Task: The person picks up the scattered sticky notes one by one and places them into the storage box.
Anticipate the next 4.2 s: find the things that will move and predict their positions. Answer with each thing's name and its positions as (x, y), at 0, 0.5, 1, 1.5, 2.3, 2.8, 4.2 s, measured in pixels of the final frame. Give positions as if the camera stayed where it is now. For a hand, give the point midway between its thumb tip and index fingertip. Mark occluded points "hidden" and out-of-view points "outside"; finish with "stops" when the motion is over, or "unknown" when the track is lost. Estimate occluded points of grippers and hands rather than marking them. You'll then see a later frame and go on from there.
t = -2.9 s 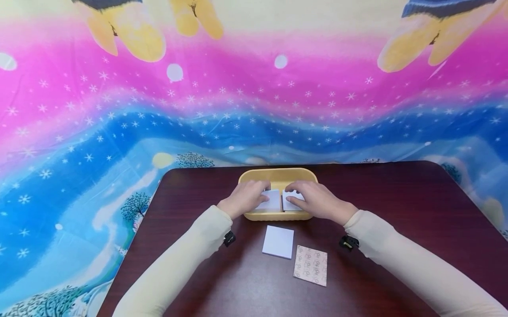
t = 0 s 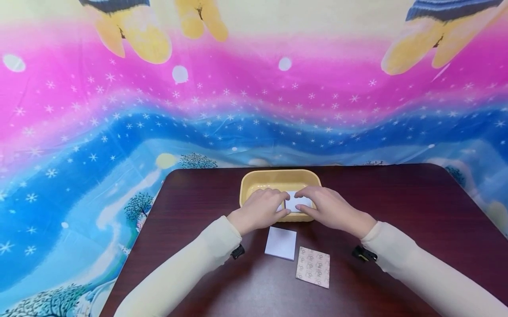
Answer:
left hand: (292, 206) (297, 210) (298, 214) (299, 221) (303, 238) (300, 243) (297, 247)
right hand: (298, 203) (303, 210) (307, 216) (307, 226) (311, 247) (310, 255) (315, 261)

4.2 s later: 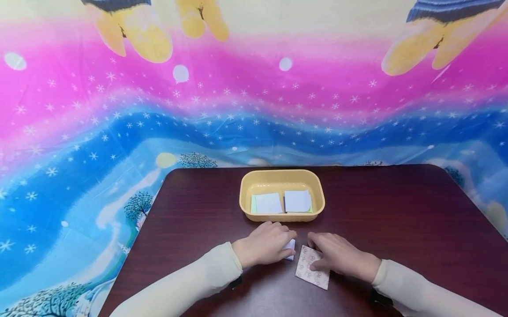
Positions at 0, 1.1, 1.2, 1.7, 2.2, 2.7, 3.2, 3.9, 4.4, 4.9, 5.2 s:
pink patterned sticky note pad: (314, 267) (316, 254) (317, 252) (319, 245) (319, 234) (320, 230) (318, 227) (315, 215) (313, 209) (307, 204) (304, 202)
left hand: (297, 247) (299, 240) (300, 239) (300, 236) (300, 230) (301, 226) (298, 217) (291, 207) (286, 201) (280, 196) (279, 195)
right hand: (315, 261) (317, 244) (317, 243) (318, 237) (322, 226) (322, 222) (320, 217) (317, 206) (313, 199) (310, 194) (306, 191)

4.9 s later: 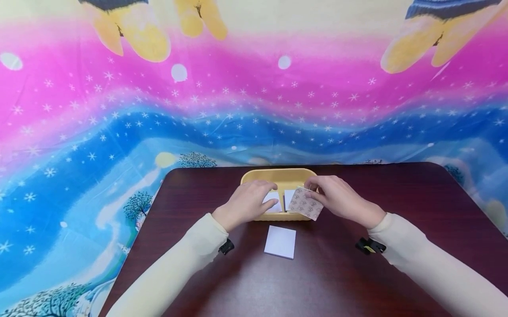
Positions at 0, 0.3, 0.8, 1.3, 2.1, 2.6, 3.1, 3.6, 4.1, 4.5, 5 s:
pink patterned sticky note pad: (306, 203) (303, 201) (298, 195) (293, 191) (290, 196) (291, 199) stops
right hand: (309, 193) (305, 190) (299, 185) (295, 181) (292, 188) (293, 191) (294, 190) (294, 189) (294, 188) stops

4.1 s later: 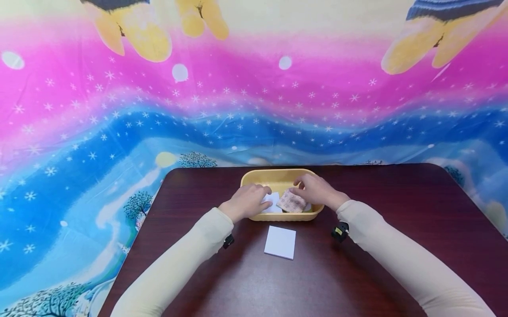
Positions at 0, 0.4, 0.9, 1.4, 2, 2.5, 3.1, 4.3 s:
left hand: (274, 199) (273, 195) (274, 196) (277, 198) (278, 201) (281, 204) (286, 210) (288, 225)
right hand: (294, 188) (293, 187) (290, 188) (290, 191) (291, 197) (292, 202) (293, 208) (295, 224)

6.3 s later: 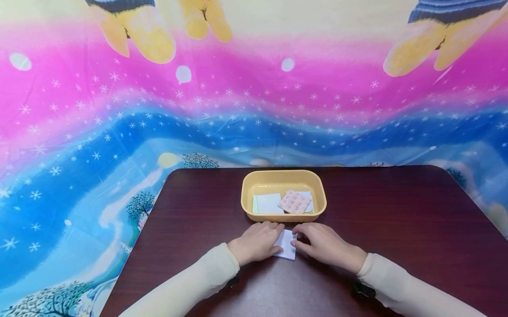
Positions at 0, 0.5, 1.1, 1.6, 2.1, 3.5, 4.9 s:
pale lavender sticky note pad: (282, 244) (281, 246) (280, 250) (281, 251) (281, 251) (280, 238) (273, 223)
left hand: (284, 242) (283, 243) (280, 240) (281, 240) (282, 241) (279, 230) (272, 215)
right hand: (295, 240) (295, 239) (295, 237) (296, 236) (298, 235) (299, 228) (296, 216)

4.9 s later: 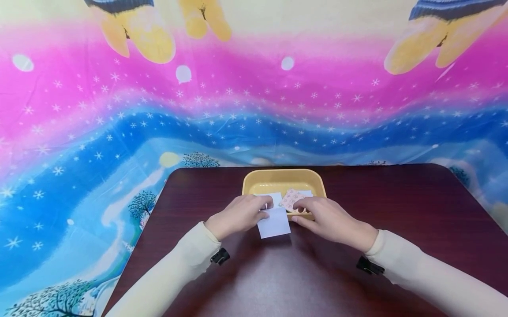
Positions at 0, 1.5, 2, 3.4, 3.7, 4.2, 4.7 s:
pale lavender sticky note pad: (273, 223) (269, 206) (268, 201) stops
left hand: (272, 214) (267, 199) (266, 194) stops
right hand: (296, 216) (293, 203) (290, 200) (292, 194) stops

